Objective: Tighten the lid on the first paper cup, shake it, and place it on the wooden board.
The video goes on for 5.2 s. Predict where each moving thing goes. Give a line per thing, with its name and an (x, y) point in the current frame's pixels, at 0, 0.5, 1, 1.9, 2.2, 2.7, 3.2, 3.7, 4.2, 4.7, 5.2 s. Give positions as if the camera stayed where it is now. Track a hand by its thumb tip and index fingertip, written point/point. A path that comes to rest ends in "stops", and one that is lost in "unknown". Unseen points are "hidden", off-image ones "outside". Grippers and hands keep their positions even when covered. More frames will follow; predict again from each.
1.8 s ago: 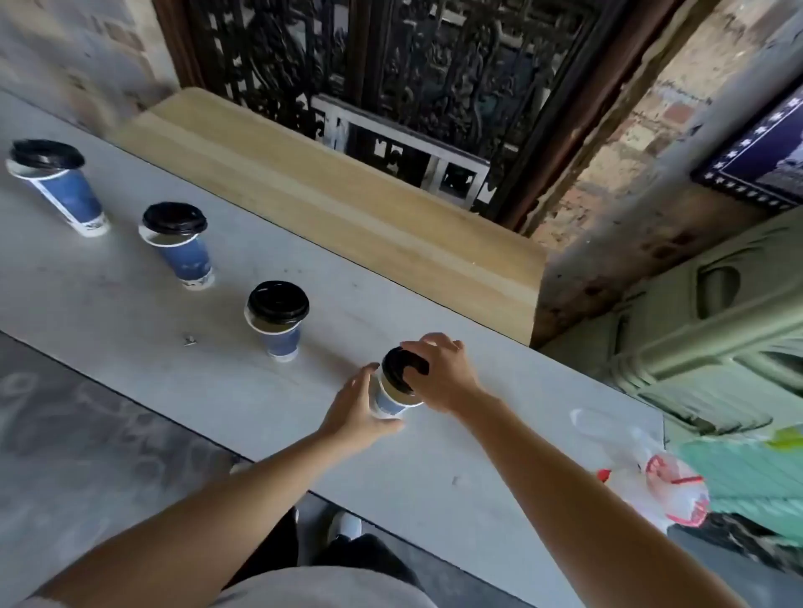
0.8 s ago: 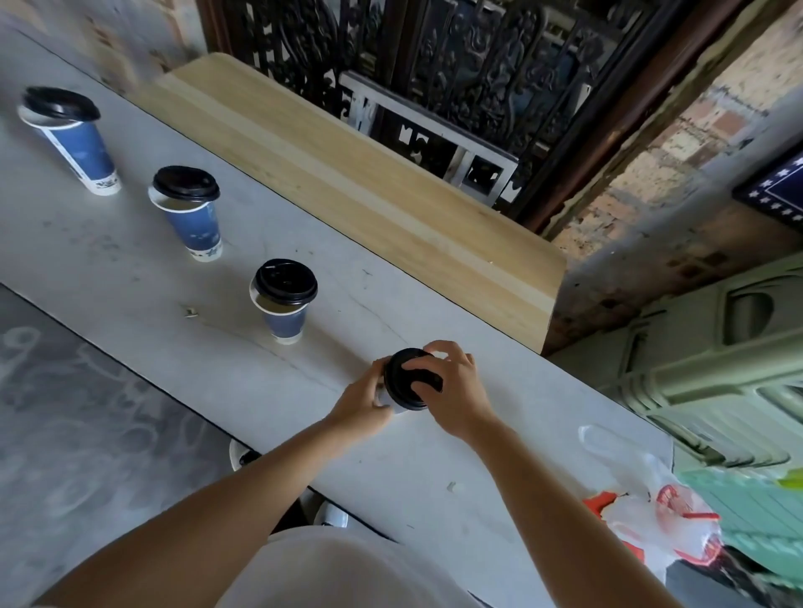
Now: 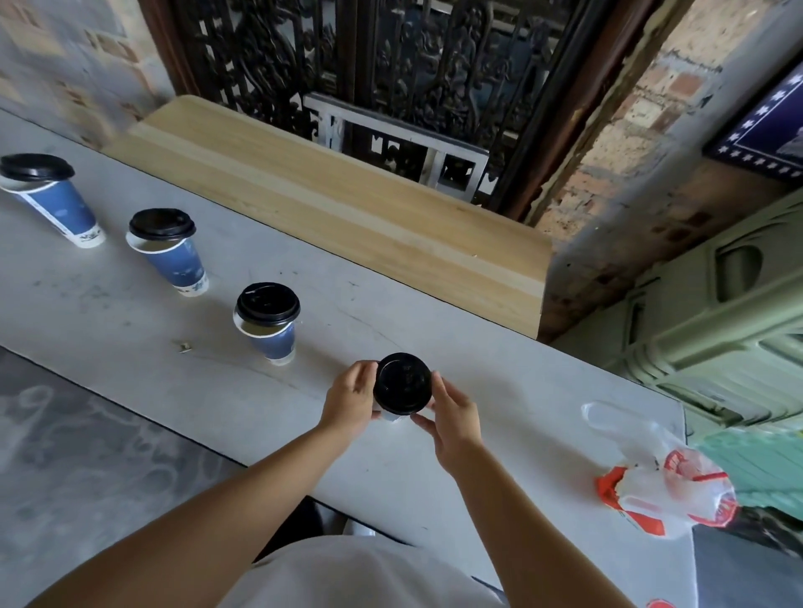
left hand: (372, 363)/(382, 369) (373, 364)/(385, 370) (374, 357)/(386, 367) (370, 373)/(385, 370) (369, 371)/(372, 381) (367, 364)/(382, 372) (365, 371)/(383, 375) (379, 364)/(383, 395) (380, 362)/(393, 375) (384, 368)/(396, 372) (375, 370)/(379, 386)
right hand: (432, 374)/(416, 376) (432, 379)/(415, 377) (432, 374)/(409, 374) (429, 381)/(413, 381) (429, 386)/(413, 387) (417, 384)/(405, 382) (423, 383)/(408, 379) (437, 379)/(421, 376) (435, 387)/(417, 380) (437, 385)/(416, 380) (435, 392)/(417, 383)

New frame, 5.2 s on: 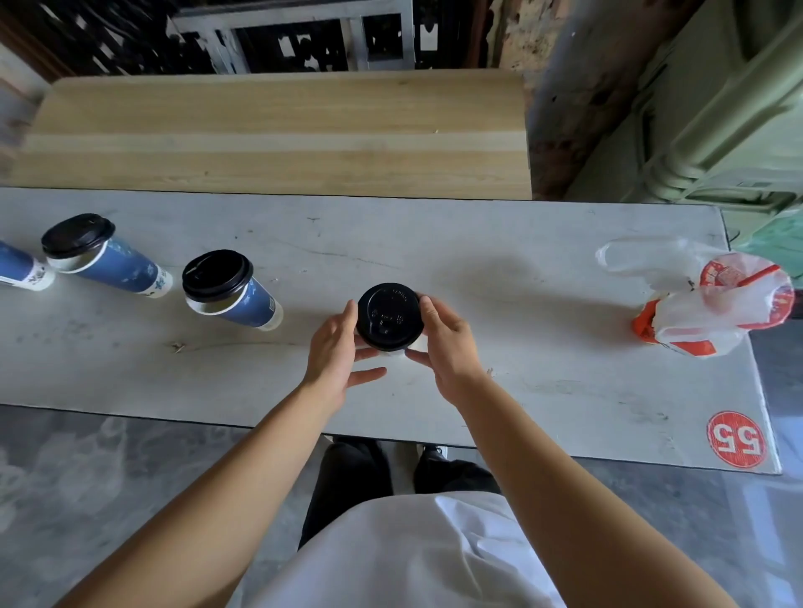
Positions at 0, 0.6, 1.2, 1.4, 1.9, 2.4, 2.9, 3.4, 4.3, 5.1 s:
blue paper cup: (390, 335) (387, 331) (387, 334) (383, 334) (375, 334) (384, 308) (378, 225) (356, 147) (316, 131) (370, 145)
black plastic cup lid: (390, 316) (388, 315) (389, 319) (383, 320) (374, 317) (346, 266) (343, 218) (332, 184) (314, 196) (354, 201)
left hand: (352, 301)/(365, 315) (350, 297)/(374, 292) (353, 299)/(365, 315) (348, 297)/(361, 314) (341, 295)/(363, 303) (315, 275)/(361, 291) (364, 313)/(328, 291) (370, 310)/(334, 296) (360, 304)/(329, 299) (362, 305)/(327, 297)
right hand: (422, 300)/(401, 298) (422, 296)/(406, 292) (414, 289)/(397, 294) (410, 293)/(391, 298) (409, 289)/(385, 300) (374, 317)/(375, 262) (378, 244)/(370, 203) (373, 163)/(332, 150) (338, 168)/(299, 165) (367, 168)/(353, 163)

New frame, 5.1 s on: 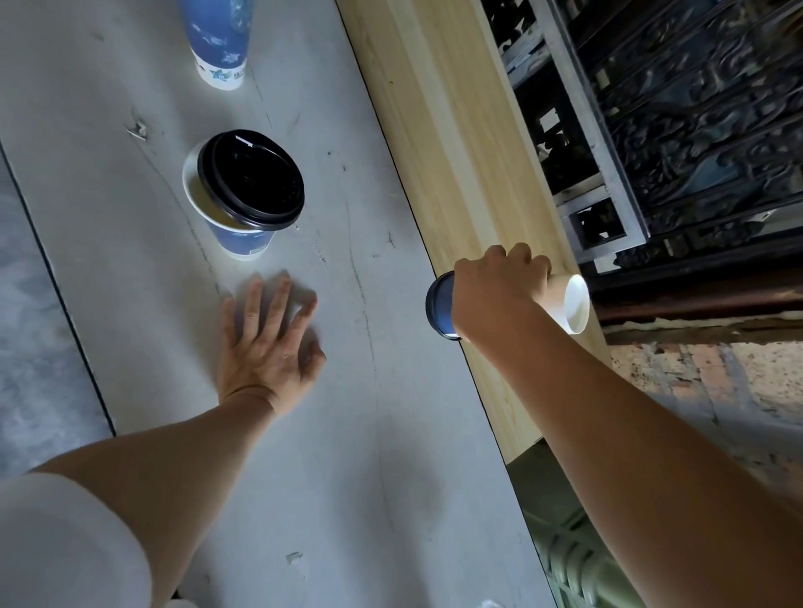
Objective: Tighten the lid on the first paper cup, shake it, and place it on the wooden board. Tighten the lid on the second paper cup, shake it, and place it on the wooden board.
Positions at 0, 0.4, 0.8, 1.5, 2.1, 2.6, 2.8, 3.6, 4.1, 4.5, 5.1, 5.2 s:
blue paper cup: (511, 305) (541, 262) (537, 271) (497, 287) (494, 299) (485, 305) stops
black plastic cup lid: (437, 305) (455, 290) (454, 288) (487, 227) (535, 283) (522, 298) stops
blue paper cup: (238, 223) (238, 223) (238, 223) (238, 223) (238, 223) (238, 223) (238, 223) (238, 223) (238, 223) (238, 223) (245, 215) (255, 236)
black plastic cup lid: (251, 179) (251, 179) (251, 179) (251, 179) (251, 179) (251, 179) (251, 179) (251, 179) (251, 179) (251, 179) (274, 202) (290, 219)
left hand: (315, 349)/(305, 299) (315, 349)/(304, 299) (315, 348)/(305, 299) (314, 350)/(306, 299) (314, 351)/(304, 299) (315, 352)/(305, 300) (315, 352)/(304, 301) (309, 353)/(303, 307) (153, 333)/(160, 347) (154, 233)/(194, 180) (240, 269)/(277, 210) (262, 293)/(295, 227)
right hand: (483, 311)/(479, 284) (496, 290)/(493, 255) (505, 292)/(495, 252) (473, 282)/(507, 253) (477, 306)/(523, 292) (466, 309)/(513, 309) (466, 312)/(516, 311) (386, 377)/(412, 369) (211, 350)/(249, 339) (232, 290)/(292, 284) (235, 194)/(300, 175) (248, 216)/(324, 190)

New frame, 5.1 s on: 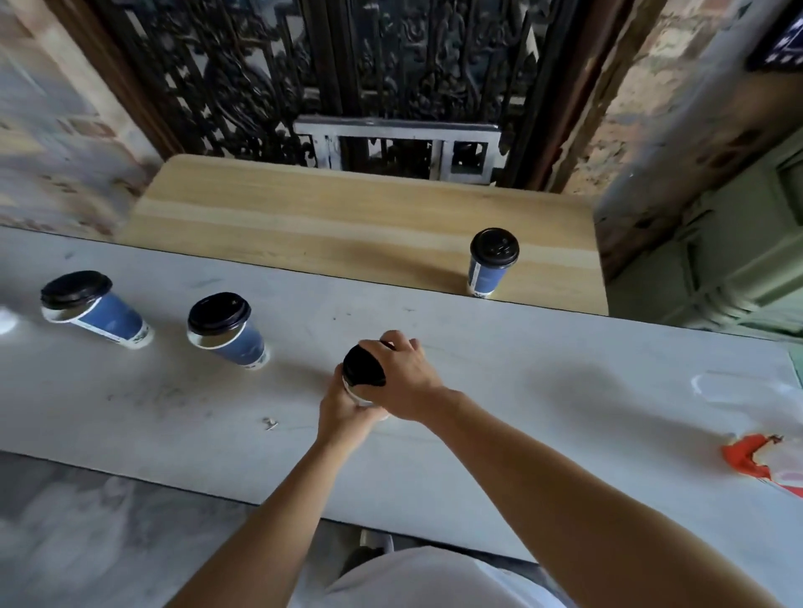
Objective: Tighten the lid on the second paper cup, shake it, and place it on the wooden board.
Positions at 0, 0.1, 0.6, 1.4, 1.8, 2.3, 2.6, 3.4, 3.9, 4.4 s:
blue paper cup: (361, 387) (378, 388) (416, 400) (378, 416) (380, 417) (384, 418) (383, 422) (375, 425) stops
black plastic cup lid: (368, 366) (382, 363) (465, 390) (384, 406) (381, 406) (381, 408) (387, 411) (380, 413) stops
left hand: (394, 405)/(369, 368) (414, 401)/(385, 363) (434, 431)/(414, 380) (397, 435)/(390, 389) (392, 426)/(390, 394) (367, 392)/(383, 387) (366, 385)/(378, 395) (351, 384)/(365, 399) (354, 383)/(367, 392) (347, 392)/(365, 394)
right hand: (356, 384)/(358, 344) (372, 383)/(375, 336) (468, 379)/(459, 380) (371, 437)/(381, 377) (371, 434)/(368, 383) (362, 430)/(374, 381) (406, 400)/(417, 374) (411, 405)/(390, 402) (412, 407)/(394, 398) (408, 406)/(391, 405)

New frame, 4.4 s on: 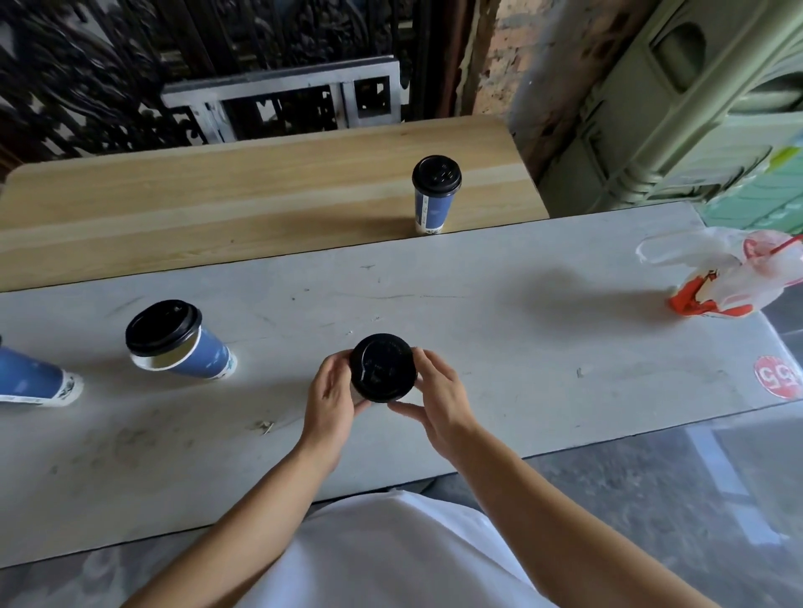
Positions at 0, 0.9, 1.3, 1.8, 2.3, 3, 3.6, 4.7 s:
blue paper cup: (379, 382) (377, 384) (383, 366) (374, 373) (379, 373) (378, 373) (389, 382) (390, 332)
black plastic cup lid: (383, 367) (378, 371) (386, 352) (375, 349) (381, 358) (381, 353) (390, 368) (354, 312)
left hand: (344, 361)/(364, 356) (340, 341)/(355, 359) (352, 316)/(370, 333) (332, 335)/(349, 347) (340, 341)/(361, 349) (340, 346)/(363, 343) (360, 338)/(367, 344) (363, 401)/(320, 394)
right hand: (413, 351)/(393, 357) (403, 341)/(385, 354) (413, 327)/(393, 340) (407, 338)/(384, 338) (410, 332)/(387, 341) (412, 345)/(397, 348) (417, 340)/(396, 344) (376, 351)/(373, 296)

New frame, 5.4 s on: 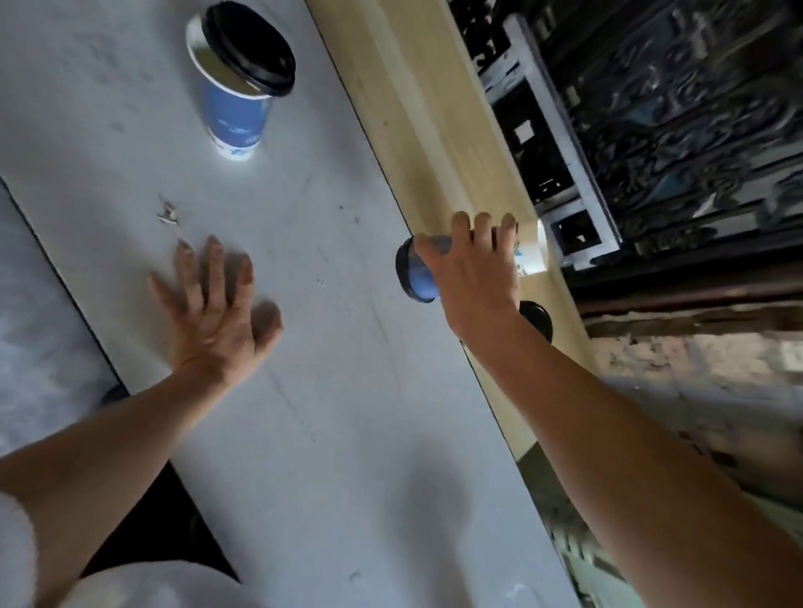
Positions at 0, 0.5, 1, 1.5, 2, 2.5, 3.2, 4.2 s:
blue paper cup: (474, 259) (502, 220) (453, 304) (486, 252) (460, 227) (453, 213) (464, 236) (454, 239)
black plastic cup lid: (409, 270) (428, 245) (397, 308) (423, 287) (395, 252) (409, 197) (501, 216) (488, 225)
right hand: (460, 315)/(431, 240) (472, 260)/(451, 206) (444, 334)/(444, 291) (458, 263)/(445, 240) (443, 259)/(413, 219) (434, 239)/(448, 184) (446, 225)/(486, 233) (392, 348)/(411, 324)

